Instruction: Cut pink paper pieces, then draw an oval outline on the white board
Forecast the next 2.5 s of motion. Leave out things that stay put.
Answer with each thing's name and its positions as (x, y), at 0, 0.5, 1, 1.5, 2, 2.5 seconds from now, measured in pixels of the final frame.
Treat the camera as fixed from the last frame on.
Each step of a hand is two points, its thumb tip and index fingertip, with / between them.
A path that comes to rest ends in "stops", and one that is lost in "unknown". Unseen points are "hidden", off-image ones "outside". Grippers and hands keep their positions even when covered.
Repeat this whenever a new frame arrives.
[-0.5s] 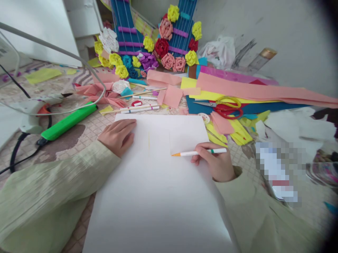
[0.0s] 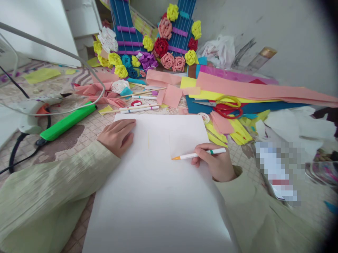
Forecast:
white marker with orange tip: (199, 155) (207, 147) (185, 150) (175, 156) stops
right hand: (195, 149)/(194, 155) (209, 143)/(206, 146) (190, 149)/(188, 149) (179, 154)/(177, 155) (178, 154)/(176, 155) (178, 156)/(176, 158)

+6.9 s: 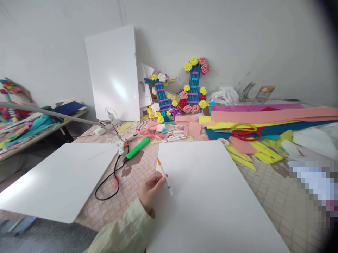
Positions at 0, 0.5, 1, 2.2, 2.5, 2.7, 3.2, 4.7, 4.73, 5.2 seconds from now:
white marker with orange tip: (165, 176) (166, 177) (202, 233) (276, 210) (278, 192) (263, 177) (307, 162) (274, 155) (274, 155) (271, 158)
white foam board: (203, 193) (203, 193) (203, 193) (199, 194) (199, 183) (198, 180) (199, 187) (199, 187) (199, 187) (197, 192)
left hand: (167, 178)/(167, 179) (167, 178)/(167, 180) (205, 230)/(201, 233) outside/(193, 242) (184, 252)/(189, 222) (185, 240)/(188, 210) (185, 249)/(187, 215) outside/(184, 232) outside/(184, 232) outside/(181, 239)

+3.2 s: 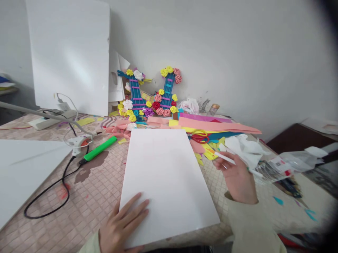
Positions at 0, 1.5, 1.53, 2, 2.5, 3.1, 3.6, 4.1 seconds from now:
white marker with orange tip: (227, 159) (213, 155) (212, 155) (211, 157) (202, 155) (184, 150) (178, 152) (207, 154)
white foam board: (164, 179) (164, 179) (164, 179) (158, 188) (157, 189) (156, 190) (155, 186) (161, 183)
left hand: (144, 243)/(150, 211) outside/(145, 228) outside/(145, 228) outside/(141, 236) unknown
right hand: (235, 155)/(222, 155) (213, 150)/(208, 152) (212, 150)/(208, 152) (207, 153)/(205, 152) (197, 151)/(195, 152) (181, 148)/(181, 149) (176, 150)/(177, 153) (204, 153)/(203, 149)

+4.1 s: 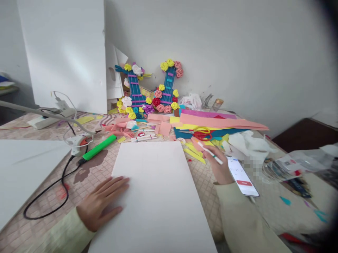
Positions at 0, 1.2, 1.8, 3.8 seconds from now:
white marker with orange tip: (210, 153) (192, 167) stops
left hand: (121, 206)/(129, 187) (127, 180)/(134, 170) (125, 176)/(132, 169) (127, 177)/(133, 171)
right hand: (207, 152)/(205, 148) (201, 167)/(198, 162) (239, 144)/(242, 142) unknown

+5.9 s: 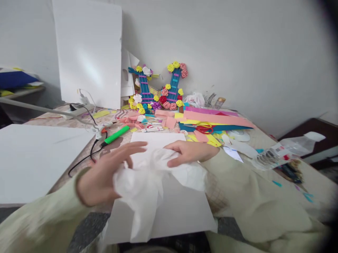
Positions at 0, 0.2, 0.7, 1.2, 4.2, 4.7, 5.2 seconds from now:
large white tissue sheet: (153, 179) (157, 182) (133, 183) (145, 188) (253, 140) stops
small white tissue piece: hidden hidden hidden hidden (227, 113) (175, 177) (171, 183)
left hand: (132, 182)/(141, 159) (151, 171)/(162, 147) (124, 170)/(130, 162) (127, 166)/(138, 166) (142, 167)/(149, 155) (166, 179)/(168, 181) (170, 204)/(173, 189)
right hand: (169, 168)/(160, 163) (171, 178)/(153, 159) (189, 167)/(188, 169) (185, 189)/(180, 176) (230, 110)/(226, 114) (188, 179)/(182, 178) unknown

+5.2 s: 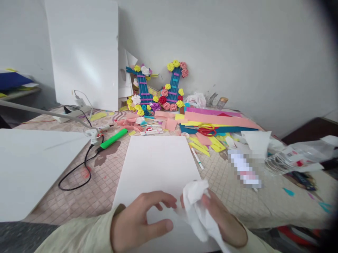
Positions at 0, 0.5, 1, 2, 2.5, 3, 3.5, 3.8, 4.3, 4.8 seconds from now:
small white tissue piece: (174, 199) (169, 208) (194, 183) (159, 128) (169, 126) (154, 147) (153, 146) (155, 150) (152, 147) (167, 155)
left hand: (174, 228)/(177, 206) (161, 201)/(160, 205) (158, 201)/(159, 211) (142, 162)/(143, 149) (138, 159)/(142, 150) (142, 161)/(144, 151) stops

